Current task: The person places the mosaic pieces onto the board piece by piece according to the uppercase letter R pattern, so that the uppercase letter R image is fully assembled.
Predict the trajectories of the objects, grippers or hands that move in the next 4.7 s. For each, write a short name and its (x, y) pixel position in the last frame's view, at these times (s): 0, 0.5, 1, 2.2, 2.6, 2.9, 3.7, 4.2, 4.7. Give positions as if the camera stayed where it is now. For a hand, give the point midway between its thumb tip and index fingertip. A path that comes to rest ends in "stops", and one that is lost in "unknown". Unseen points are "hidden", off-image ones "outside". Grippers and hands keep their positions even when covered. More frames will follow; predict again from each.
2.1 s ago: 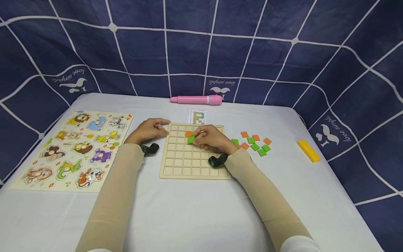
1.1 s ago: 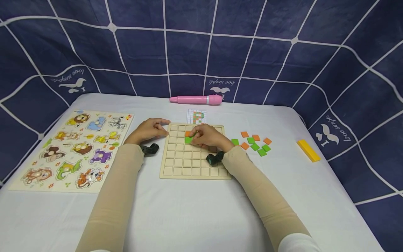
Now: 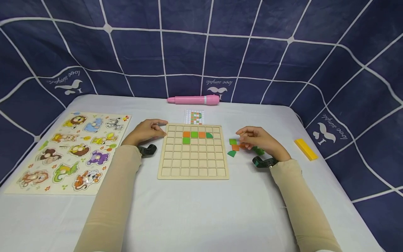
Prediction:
orange square tile: (242, 146) (242, 146) (242, 146) (242, 143) (241, 139) (236, 138) (212, 139) (198, 142) (190, 146)
right hand: (238, 137) (243, 137) (245, 141) (244, 146) (242, 141) (237, 139) (213, 140) (198, 143) (189, 147)

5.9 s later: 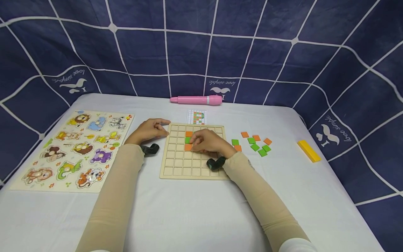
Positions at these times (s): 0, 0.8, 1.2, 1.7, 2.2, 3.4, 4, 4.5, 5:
light green square tile: (266, 148) (266, 148) (266, 148) (266, 148) (266, 148) (266, 148) (261, 142) (241, 141) (221, 141)
right hand: (188, 148) (223, 142) (251, 144) (264, 146) (268, 146) (269, 150) (263, 144) (243, 142) (222, 141)

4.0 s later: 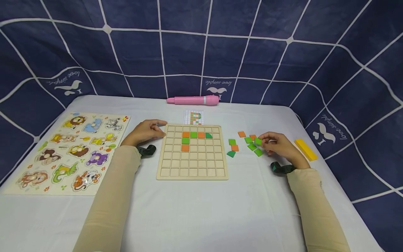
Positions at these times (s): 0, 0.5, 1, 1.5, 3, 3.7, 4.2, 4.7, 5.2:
light green square tile: (258, 141) (238, 141) (218, 141) (204, 144) (193, 148) stops
right hand: (260, 144) (240, 142) (219, 141) (204, 146) (194, 149) (223, 139) (242, 137) (244, 139) (242, 144)

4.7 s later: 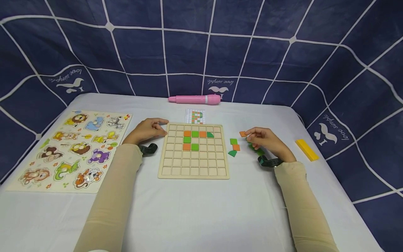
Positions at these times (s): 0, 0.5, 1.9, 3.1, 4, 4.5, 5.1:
orange square tile: (236, 147) (236, 147) (237, 146) (221, 145) (207, 146) (203, 146) (203, 147)
right hand: (246, 138) (243, 144) (240, 147) (222, 146) (206, 147) stops

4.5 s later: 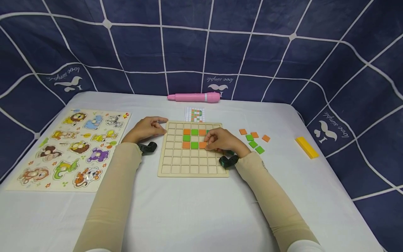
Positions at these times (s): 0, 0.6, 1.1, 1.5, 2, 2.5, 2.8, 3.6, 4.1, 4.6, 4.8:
dark green quarter-circle tile: (231, 151) (231, 151) (231, 151) (231, 151) (231, 151) (232, 151) (234, 151) (231, 144) (222, 144) (213, 144) (211, 145)
right hand: (203, 147) (205, 145) (225, 143) (235, 143) (233, 148) (231, 153) (234, 151) (231, 144) (223, 145) (213, 144) (211, 144)

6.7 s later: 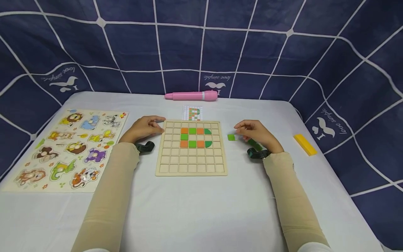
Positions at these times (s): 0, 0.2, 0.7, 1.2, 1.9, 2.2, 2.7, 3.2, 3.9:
light green square tile: (231, 137) (231, 137) (231, 137) (231, 137) (231, 137) (231, 137) (231, 138) (230, 135) (217, 134)
right hand: (235, 130) (245, 129) (256, 131) (245, 131) (236, 136) (235, 138) (233, 140) (232, 136) (218, 136)

